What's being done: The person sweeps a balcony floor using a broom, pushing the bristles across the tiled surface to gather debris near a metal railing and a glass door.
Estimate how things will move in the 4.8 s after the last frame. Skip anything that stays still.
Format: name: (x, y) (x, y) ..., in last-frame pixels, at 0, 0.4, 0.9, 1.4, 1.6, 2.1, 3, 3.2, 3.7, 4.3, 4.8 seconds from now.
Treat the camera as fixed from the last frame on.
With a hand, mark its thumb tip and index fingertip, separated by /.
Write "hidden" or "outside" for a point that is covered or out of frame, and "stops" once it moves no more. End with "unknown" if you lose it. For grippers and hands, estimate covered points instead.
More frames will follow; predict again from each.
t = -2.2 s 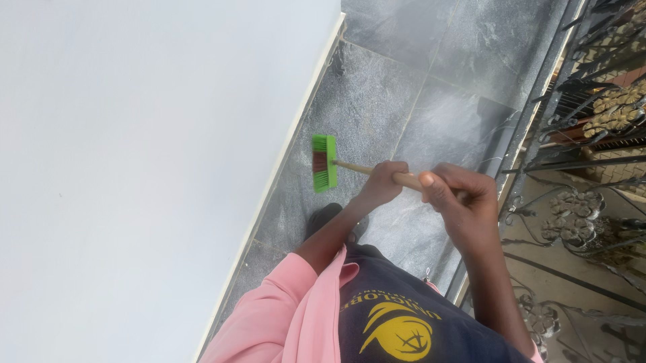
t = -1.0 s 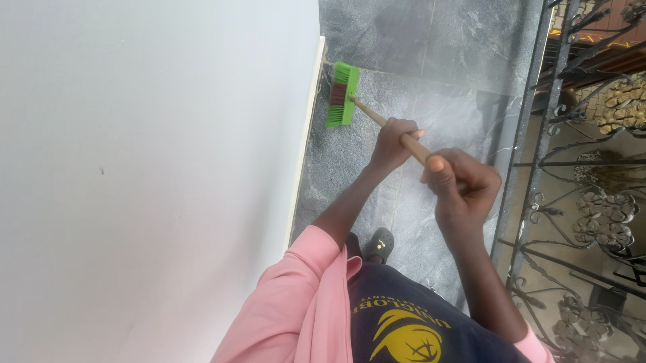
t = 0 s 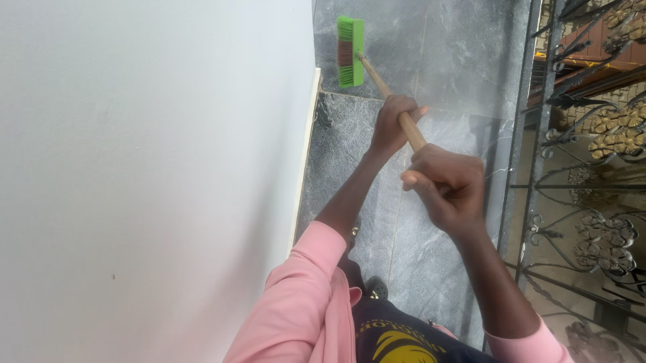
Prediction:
green broom with wooden handle: (380, 84) (381, 169) (378, 97) (404, 194) (404, 157) (449, 172) (466, 208) (500, 284) (467, 274) (490, 286) (464, 229)
left hand: (429, 108)/(412, 119) (430, 146)/(422, 170) (413, 114)/(397, 119) (455, 172)/(437, 196) (432, 158)/(418, 177) (503, 205)/(473, 212) (485, 248)/(477, 245) (546, 325)/(525, 323) (466, 301)/(466, 303) (514, 347)/(494, 341) (469, 261)/(461, 263)
right hand: (408, 174)/(412, 188) (514, 128)/(489, 168) (413, 142)/(410, 154) (537, 203)/(514, 222) (426, 243)/(436, 249) outside outside outside outside outside (538, 343)/(520, 353)

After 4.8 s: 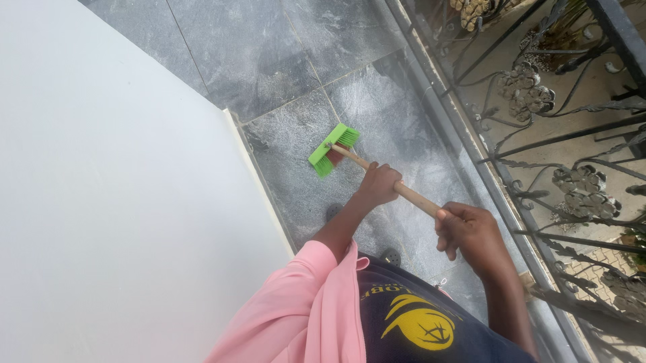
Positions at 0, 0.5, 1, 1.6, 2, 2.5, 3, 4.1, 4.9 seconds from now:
green broom with wooden handle: (359, 161) (323, 136) (355, 196) (350, 172) (437, 220) (390, 164) (507, 176) (512, 90) (378, 10)
left hand: (399, 183)/(394, 188) (359, 174)/(360, 169) (412, 224)/(403, 229) (405, 209)/(389, 213) (473, 256)/(468, 261) (429, 193)/(428, 193) (567, 211)/(576, 211) (560, 127)/(568, 125) (430, 51)/(432, 47)
right hand: (440, 213)/(435, 230) (378, 215)/(372, 219) (468, 271)/(474, 296) (462, 280)/(461, 296) (503, 302)/(512, 300) (491, 240)/(481, 240) outside outside outside/(515, 14)

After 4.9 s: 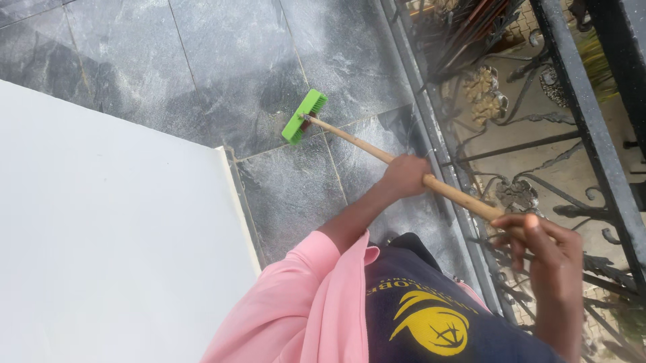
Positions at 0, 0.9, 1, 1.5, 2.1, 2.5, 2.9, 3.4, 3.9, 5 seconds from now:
green broom with wooden handle: (371, 149) (355, 118) (381, 120) (343, 126) (443, 78) (393, 64) (420, 31) outside (333, 1) outside
left hand: (423, 184)/(426, 179) (412, 140)/(405, 141) (443, 148)/(441, 144) (391, 148)/(382, 151) (493, 88)/(491, 92) (443, 80)/(435, 86) (475, 53)/(471, 53) (466, 6)/(459, 14) (395, 26)/(387, 31) outside
right hand: (534, 221)/(504, 231) (510, 156)/(494, 181) (570, 148)/(543, 179) (447, 171)/(442, 186) (560, 18)/(541, 52) (536, 36)/(509, 64) outside/(591, 20) outside outside outside

